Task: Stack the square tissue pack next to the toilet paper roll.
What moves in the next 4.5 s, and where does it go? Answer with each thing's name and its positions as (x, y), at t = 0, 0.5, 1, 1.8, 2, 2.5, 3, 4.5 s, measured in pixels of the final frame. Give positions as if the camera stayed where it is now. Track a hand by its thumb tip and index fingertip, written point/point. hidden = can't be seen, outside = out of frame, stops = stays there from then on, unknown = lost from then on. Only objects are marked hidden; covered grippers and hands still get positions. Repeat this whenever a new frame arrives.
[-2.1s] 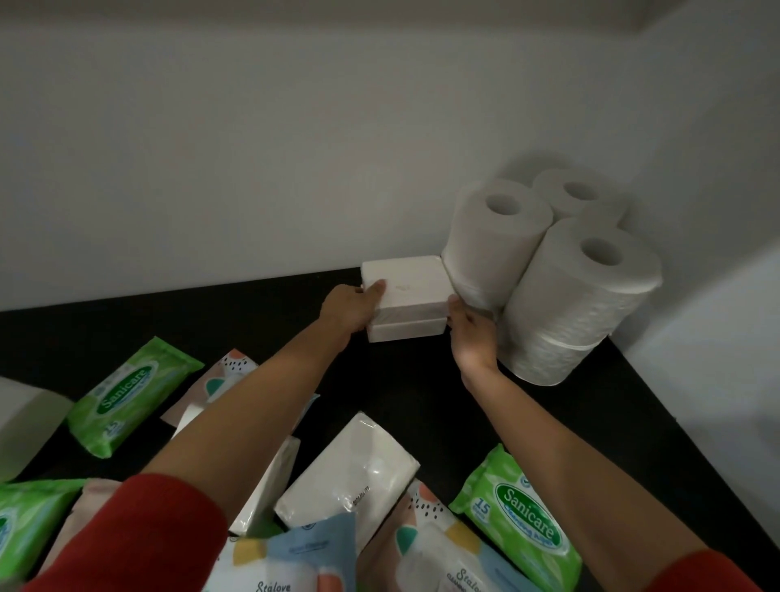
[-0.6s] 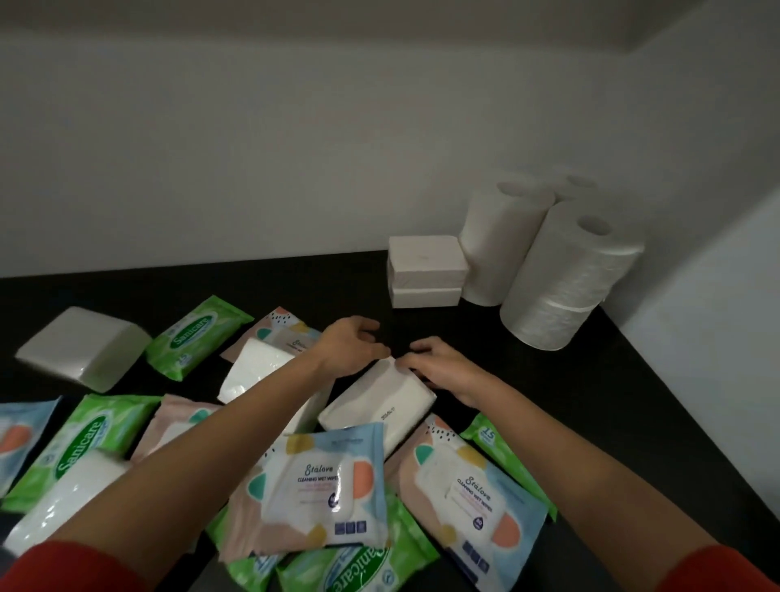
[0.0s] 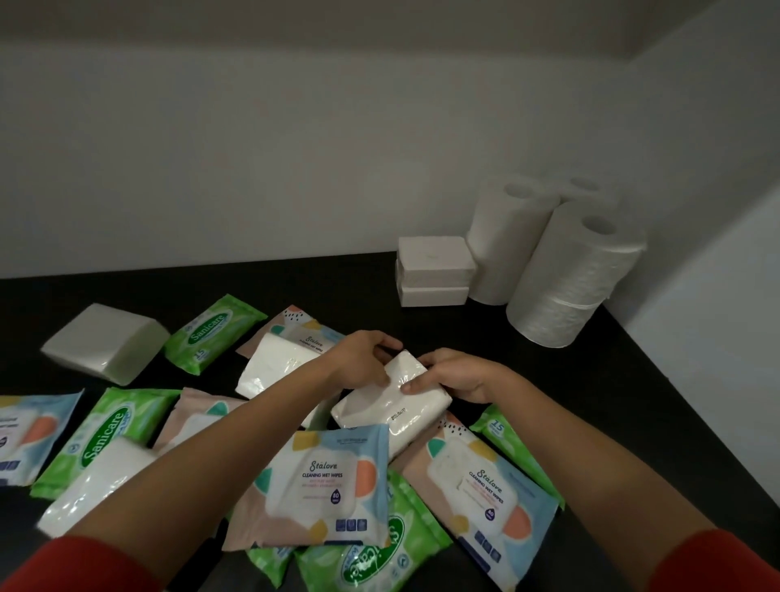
white square tissue pack: (392, 404) (432, 345) (426, 291) (441, 236) stops
left hand: (388, 383)/(400, 346) (399, 328)/(397, 314) (409, 280)/(384, 276) (426, 224)/(396, 227) (426, 223)/(396, 230) (424, 228)/(417, 245) (423, 232)/(413, 248) (377, 262)/(359, 257)
right hand: (402, 393)/(397, 382) (442, 326)/(433, 321) (450, 269)/(445, 277) (477, 254)/(463, 264) (475, 252)/(466, 264) (479, 247)/(466, 251) (478, 251)/(464, 262) (443, 283)/(454, 291)

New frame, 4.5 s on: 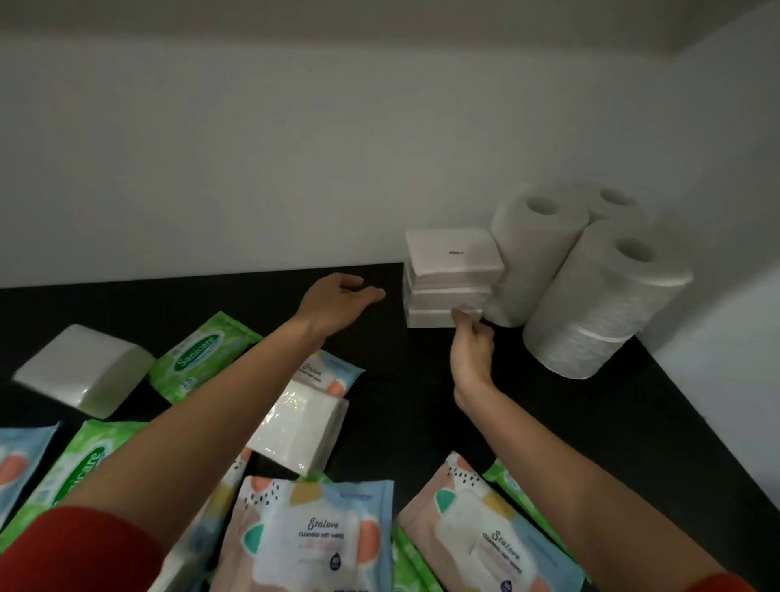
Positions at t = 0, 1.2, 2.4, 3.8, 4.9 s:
white square tissue pack: (296, 425) (403, 360) (454, 345) (454, 362) (454, 362)
white square tissue pack: (180, 571) (180, 571) (180, 571) (180, 571) outside
left hand: (383, 287)/(362, 277) (375, 352)/(359, 341) (431, 344)/(419, 334) (269, 407)/(263, 374) (122, 537)/(128, 505)
right hand: (456, 309)/(467, 315) (431, 343)/(431, 345) (483, 344)/(484, 324) (296, 374)/(302, 357) outside/(136, 504)

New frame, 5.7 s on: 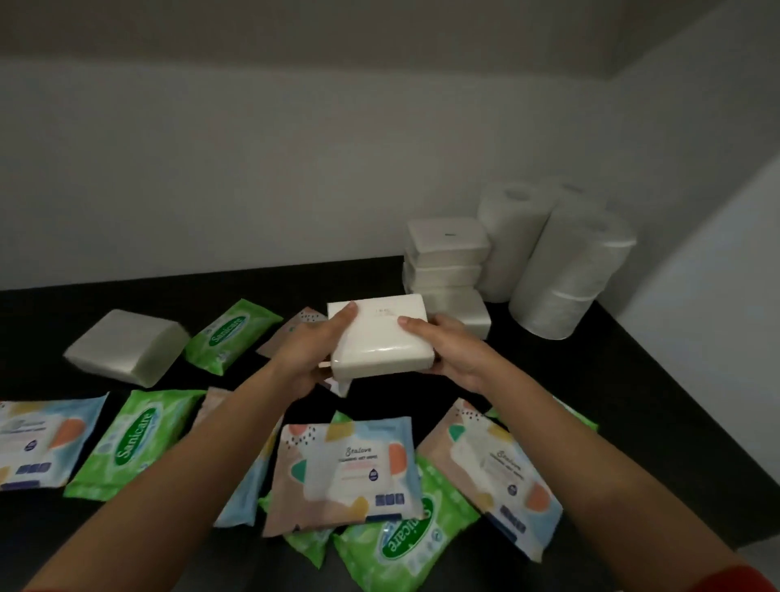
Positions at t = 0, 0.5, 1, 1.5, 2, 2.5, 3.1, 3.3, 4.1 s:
white square tissue pack: (379, 334) (456, 288) (459, 290) (457, 290) (458, 291) (459, 291) (461, 306) stops
white square tissue pack: (127, 347) (127, 347) (127, 347) (127, 347) (127, 347) (127, 347) (127, 347) (127, 347) (153, 346)
left hand: (357, 305)/(356, 320) (437, 281)/(421, 291) (442, 285)/(421, 289) (440, 285)/(428, 296) (442, 285)/(431, 298) (441, 283)/(432, 299) (392, 288)/(374, 279) (320, 294)/(305, 283) (136, 318)/(109, 313)
right hand: (397, 318)/(405, 320) (476, 276)/(472, 291) (485, 283)/(475, 289) (482, 282)/(475, 288) (482, 283)/(477, 293) (483, 284)/(479, 294) (428, 263)/(443, 247) (350, 274)/(362, 259) (149, 342)/(188, 339)

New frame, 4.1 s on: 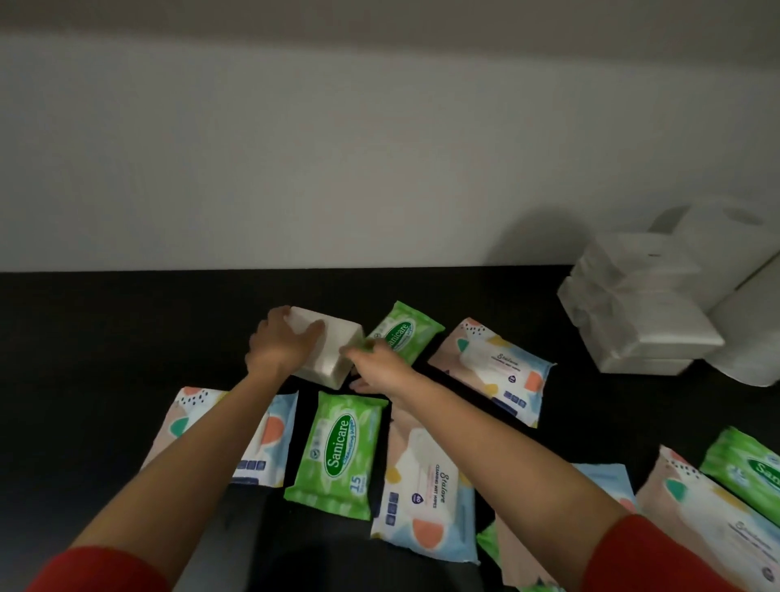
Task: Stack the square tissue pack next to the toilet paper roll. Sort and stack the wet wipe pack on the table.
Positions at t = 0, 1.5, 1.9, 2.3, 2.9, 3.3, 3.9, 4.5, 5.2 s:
white square tissue pack: (322, 344) (683, 300) (677, 304) (678, 304) (672, 302) (672, 302) (676, 303) stops
left hand: (319, 318)/(286, 308) (697, 291)/(644, 303) (691, 293)/(630, 297) (680, 294)/(626, 299) (680, 289)/(644, 300) (677, 290)/(635, 300) (676, 289)/(641, 297) (631, 246)/(606, 264) (521, 337)/(486, 313)
right hand: (340, 346)/(361, 343) (751, 294)/(728, 303) (738, 297)/(717, 312) (732, 301)/(739, 335) (727, 293)/(699, 310) (725, 296)/(706, 314) (720, 296)/(703, 312) (733, 260)/(690, 273) (621, 277)/(625, 246)

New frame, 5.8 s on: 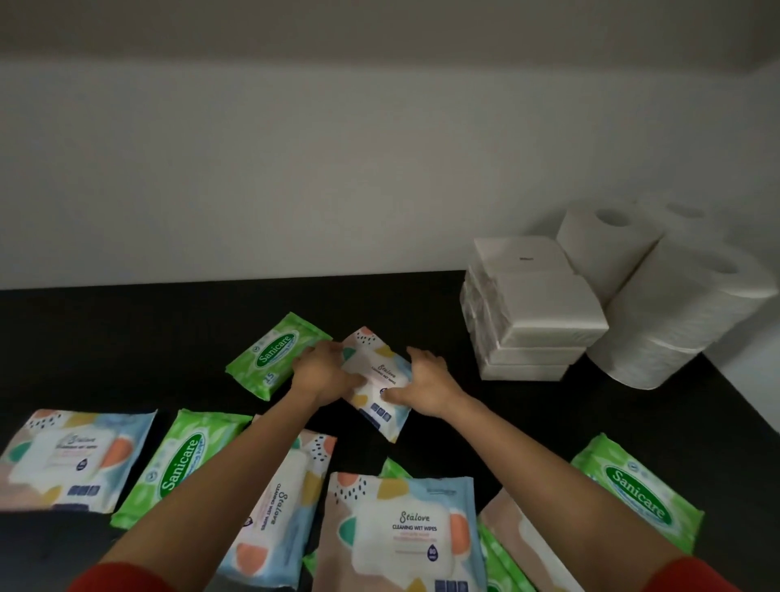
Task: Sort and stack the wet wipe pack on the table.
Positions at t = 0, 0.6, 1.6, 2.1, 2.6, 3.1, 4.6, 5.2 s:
pink and blue wet wipe pack: (375, 381) (391, 363) (411, 321) (412, 317) (413, 313) (405, 314) (418, 310) (419, 312)
left hand: (363, 374)/(339, 345) (377, 357)/(341, 331) (389, 323)/(378, 318) (390, 326)/(383, 304) (393, 322)/(386, 320) (394, 314)/(375, 325) (384, 312)/(384, 321) (386, 313)/(378, 293)
right hand: (382, 395)/(409, 345) (385, 371)/(392, 363) (402, 368)/(411, 325) (403, 364)/(416, 323) (400, 358)/(420, 315) (391, 330)/(411, 312) (404, 342)/(428, 305) (402, 344)/(432, 306)

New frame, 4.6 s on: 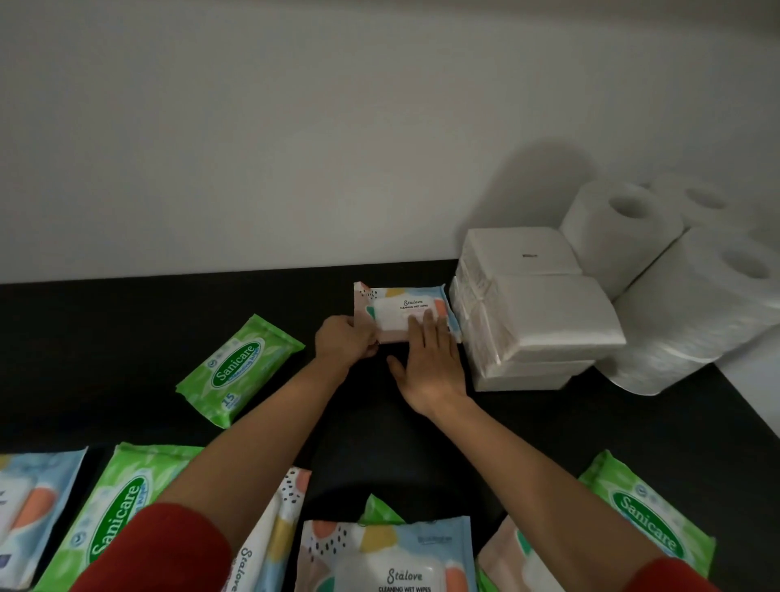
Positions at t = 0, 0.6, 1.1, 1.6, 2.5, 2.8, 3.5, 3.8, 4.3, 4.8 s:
pink and blue wet wipe pack: (388, 566) (388, 566) (388, 566) (388, 566) (398, 548) (396, 551) (385, 429) (363, 376) (404, 310) (407, 315)
left hand: (366, 315)/(367, 324) (369, 317)/(359, 292) (370, 335)/(359, 303) (371, 338)/(375, 320) (385, 536)/(388, 477) (365, 554)/(372, 521) (367, 496)/(363, 464) (340, 402)/(338, 393) (382, 317)/(379, 310) (384, 320)/(374, 316)
right hand: (390, 351)/(418, 306) (388, 353)/(422, 307) (387, 358)/(421, 314) (390, 357)/(418, 316) (392, 551)/(404, 519) outside/(406, 547) (398, 409)/(400, 426) (373, 378)/(389, 331) (385, 359)/(404, 303) (394, 360)/(407, 306)

